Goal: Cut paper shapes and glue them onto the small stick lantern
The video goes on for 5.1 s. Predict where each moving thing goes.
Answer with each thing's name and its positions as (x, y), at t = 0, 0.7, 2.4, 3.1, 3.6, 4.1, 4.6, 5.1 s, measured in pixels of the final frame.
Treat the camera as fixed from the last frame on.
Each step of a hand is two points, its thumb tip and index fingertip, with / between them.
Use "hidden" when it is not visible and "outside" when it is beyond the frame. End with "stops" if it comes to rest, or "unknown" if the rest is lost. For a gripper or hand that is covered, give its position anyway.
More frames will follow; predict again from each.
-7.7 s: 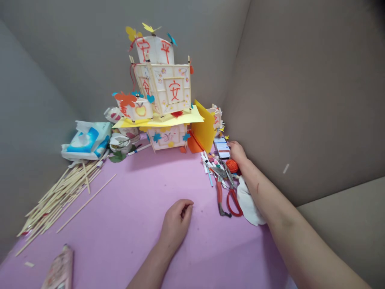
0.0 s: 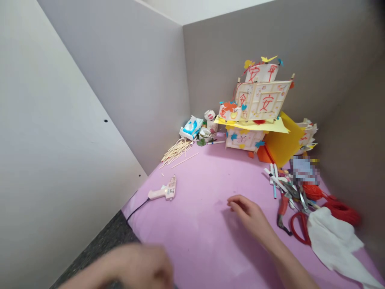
bunch of wooden sticks: (177, 150) (184, 145) (191, 153) (196, 150) (206, 156) (206, 160) stops
right hand: (232, 203)/(228, 204) (218, 196)/(214, 198) (220, 196)/(215, 197) (219, 196)/(215, 196) (218, 197)/(214, 198) (218, 198)/(214, 199) (217, 199)/(214, 200) (171, 177)/(168, 175)

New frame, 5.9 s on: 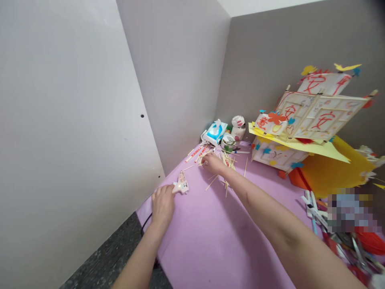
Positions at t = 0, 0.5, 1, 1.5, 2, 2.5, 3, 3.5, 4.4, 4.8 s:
short wooden stick offcut: hidden hidden hidden hidden hidden hidden (234, 196) (244, 205) stops
left hand: (174, 193)/(175, 187) (188, 169)/(190, 166) (195, 167)/(193, 163) (189, 174)/(192, 170) (197, 170)/(199, 166) (218, 159)/(218, 158) (235, 193)/(233, 192) (245, 205)/(247, 213) (247, 205)/(248, 213) (244, 209)/(245, 215)
right hand: (206, 165)/(203, 164) (202, 232)/(203, 235) (207, 228)/(207, 231) (206, 228)/(207, 231) (207, 228)/(208, 231) (207, 228)/(208, 231) (243, 197)/(240, 202) (246, 201)/(245, 206) (248, 200)/(247, 208) (245, 202)/(244, 209)

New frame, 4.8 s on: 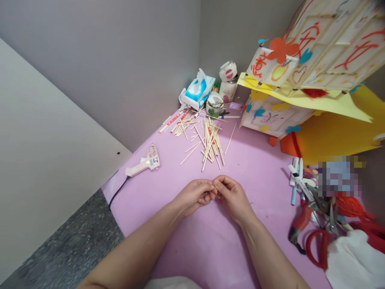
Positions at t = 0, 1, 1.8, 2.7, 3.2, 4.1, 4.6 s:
bunch of wooden sticks: (211, 142) (211, 142) (211, 142) (211, 142) (211, 142) (212, 136) (196, 127)
left hand: (215, 188)/(215, 194) (202, 175)/(199, 180) (209, 183)/(207, 190) (201, 209)/(196, 218) unknown
right hand: (215, 181)/(215, 188) (212, 188)/(208, 187) (219, 186)/(216, 193) (196, 205)/(200, 204) (194, 208)/(201, 206) (219, 195)/(224, 210) (211, 192)/(220, 206)

